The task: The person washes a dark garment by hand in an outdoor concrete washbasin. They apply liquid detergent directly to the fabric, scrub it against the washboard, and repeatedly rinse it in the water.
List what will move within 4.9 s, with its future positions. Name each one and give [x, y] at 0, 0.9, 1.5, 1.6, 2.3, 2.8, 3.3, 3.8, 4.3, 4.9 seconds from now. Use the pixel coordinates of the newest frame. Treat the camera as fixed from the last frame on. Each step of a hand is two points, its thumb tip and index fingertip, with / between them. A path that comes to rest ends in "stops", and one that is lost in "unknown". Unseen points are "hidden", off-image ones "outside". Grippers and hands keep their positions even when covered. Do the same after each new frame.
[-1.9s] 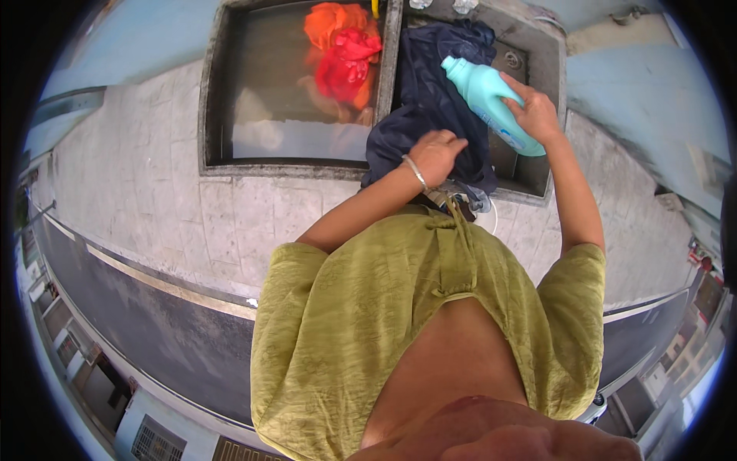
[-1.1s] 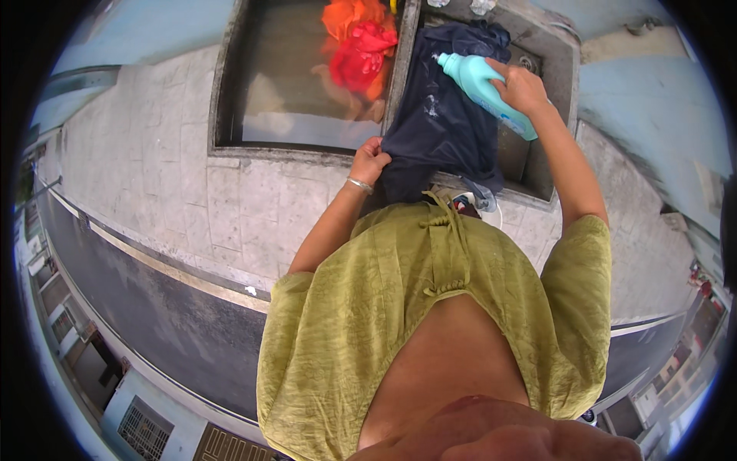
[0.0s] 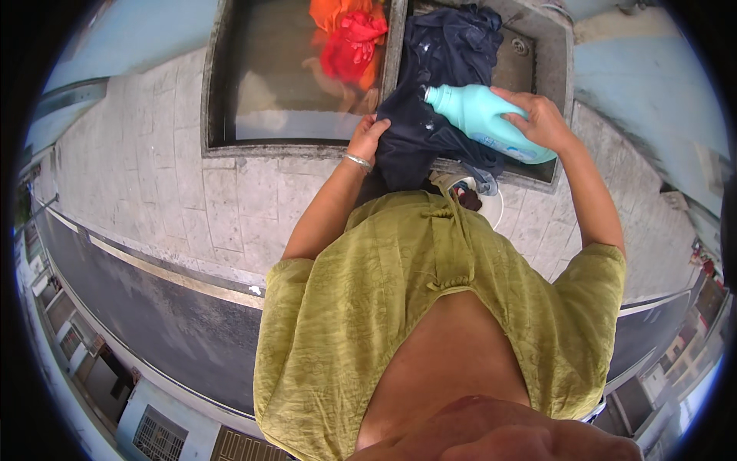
turquoise detergent bottle: [487, 119] [482, 90] [518, 94] [519, 93] [549, 43] outside outside outside outside outside
dark navy garment: [433, 109] [441, 108] [451, 114] [452, 115] [456, 103] [448, 100] [448, 90] [447, 96] [453, 105] [449, 90]
left hand: [388, 120]/[389, 115] [392, 104]/[399, 98] [401, 143]/[408, 141] [401, 145]/[409, 143] [388, 127]/[395, 129] [397, 122]/[399, 121] [396, 120]/[396, 119] [393, 125]/[394, 125] [384, 125]/[388, 124] [435, 131]/[419, 115]
right hand: [507, 114]/[492, 88] [491, 87]/[480, 65] [525, 90]/[524, 68] [526, 91]/[523, 68] [556, 69]/[559, 59] [565, 1]/[572, 3] outside outside [512, 99]/[516, 90] [447, 137]/[449, 126]

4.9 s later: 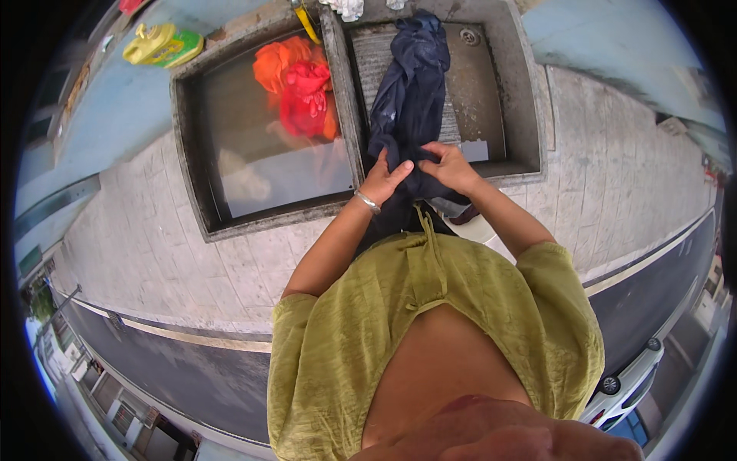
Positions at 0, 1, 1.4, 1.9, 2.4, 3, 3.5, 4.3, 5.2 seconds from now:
dark navy garment: [410, 115] [411, 124] [415, 124] [413, 136] [412, 112] [408, 125] [409, 116] [414, 117] [408, 114]
left hand: [408, 163]/[391, 147] [396, 199]/[397, 179] [399, 185]/[388, 163] [429, 200]/[433, 160] [422, 164]/[416, 129] [436, 177]/[424, 139] [441, 176]/[432, 142] [438, 170]/[430, 135] [438, 173]/[431, 136]
right hand: [422, 163]/[421, 150] [423, 37]/[441, 33] [431, 65]/[438, 52] [399, 89]/[404, 61] [405, 44]/[413, 26] [402, 108]/[410, 95] [406, 73]/[414, 64] [415, 92]/[409, 72] [403, 43]/[412, 38]

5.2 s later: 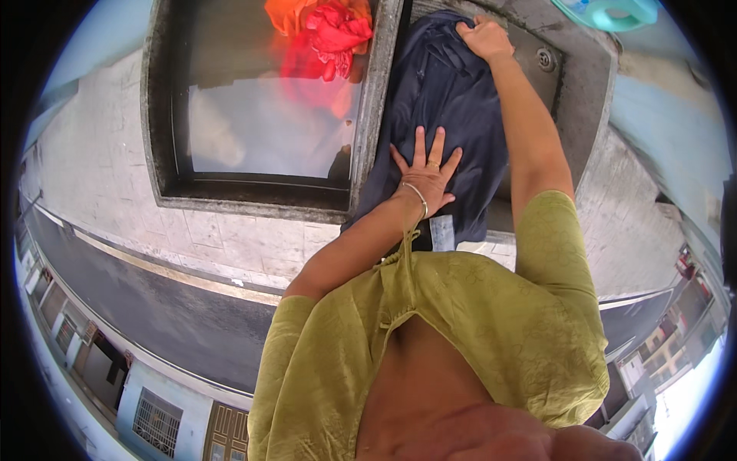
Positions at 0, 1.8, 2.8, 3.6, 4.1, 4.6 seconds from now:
dark navy garment: [440, 115] [445, 130] [443, 129] [440, 139] [425, 141] [439, 114]
left hand: [451, 199]/[459, 153] [426, 202]/[449, 179] [429, 203]/[448, 185] [465, 48]/[447, 23] [447, 44]/[431, 52] [453, 29]/[447, 9]
right hand: [467, 28]/[478, 25] [446, 38]/[457, 25] [446, 28]/[464, 24] [480, 51]/[484, 46] [444, 52]/[446, 39] [465, 22]/[465, 19]

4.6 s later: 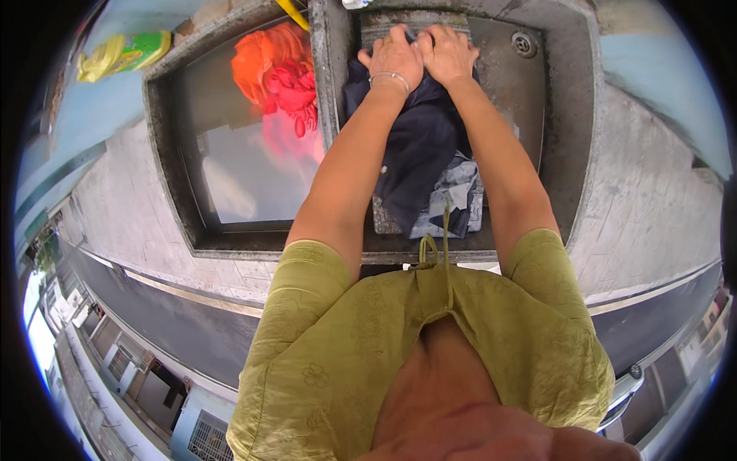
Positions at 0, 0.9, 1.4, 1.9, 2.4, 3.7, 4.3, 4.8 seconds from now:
dark navy garment: [421, 138] [426, 155] [426, 173] [417, 161] [434, 163] [418, 162] [420, 162] [419, 142]
left hand: [414, 48]/[404, 29] [422, 151]/[414, 139] [428, 190]/[420, 170] [438, 170]/[435, 159] [440, 114]/[433, 94] [435, 192]/[428, 174] [422, 173]/[417, 156] [425, 101]/[383, 65]
right hand: [423, 38]/[425, 34] [439, 146]/[441, 141] [442, 181]/[442, 174] [451, 159]/[450, 152] [449, 99]/[446, 88] [444, 186]/[447, 175] [436, 165]/[437, 156] [442, 96]/[446, 84]

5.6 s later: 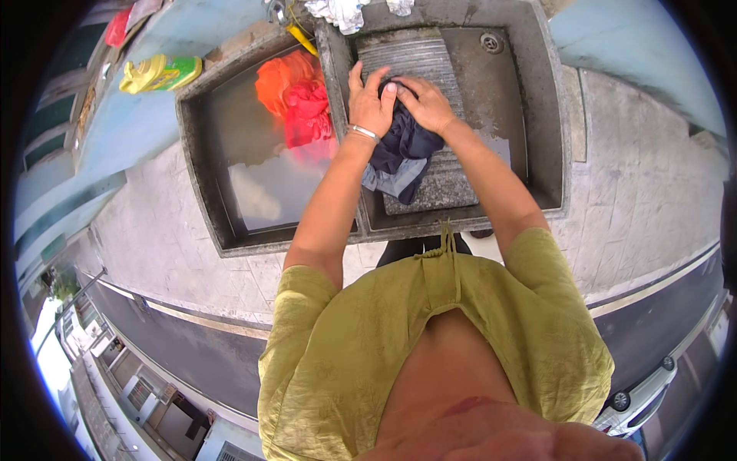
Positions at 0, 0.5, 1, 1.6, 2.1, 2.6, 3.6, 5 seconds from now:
dark navy garment: [402, 144] [399, 135] [405, 134] [413, 137] [420, 137] [414, 114] [425, 149] [413, 115]
left hand: [400, 95]/[387, 75] [402, 93]/[394, 87] [423, 136]/[415, 126] [424, 141]/[422, 136] [422, 146]/[417, 123] [417, 84]/[398, 67] [419, 172]/[411, 148] [374, 134]/[368, 121]
right hand: [404, 91]/[402, 76] [403, 88]/[406, 79] [425, 128]/[427, 121] [430, 142]/[430, 134] [427, 147]/[431, 131] [430, 82]/[449, 71] [423, 178]/[429, 155] [411, 61]/[419, 62]

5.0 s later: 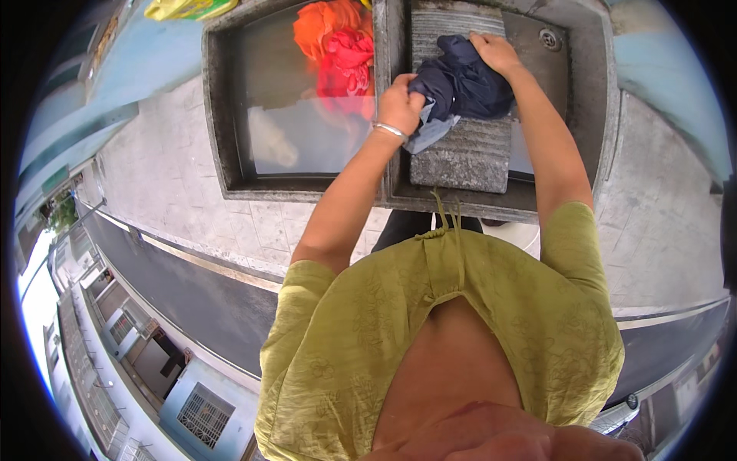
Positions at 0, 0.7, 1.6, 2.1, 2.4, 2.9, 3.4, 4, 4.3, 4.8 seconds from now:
dark navy garment: [461, 86] [434, 141] [444, 135] [470, 127] [447, 122] [459, 114] [452, 125] [463, 116] [469, 128] [463, 135]
left hand: [417, 95]/[413, 80] [373, 139]/[397, 138] [390, 149]/[381, 124] [459, 119]/[479, 101] [431, 125]/[446, 101] [430, 115]/[447, 94] [447, 73]/[421, 53] [442, 64]/[433, 54] [441, 67]/[439, 73] [446, 75]/[441, 79]
right hand: [470, 33]/[476, 36] [434, 134]/[432, 104] [422, 165]/[415, 148] [469, 80]/[495, 52] [454, 81]/[479, 54] [460, 81]/[483, 53] [464, 82]/[487, 58] [470, 65]/[476, 48] [465, 84]/[467, 70] [462, 79]/[469, 80]

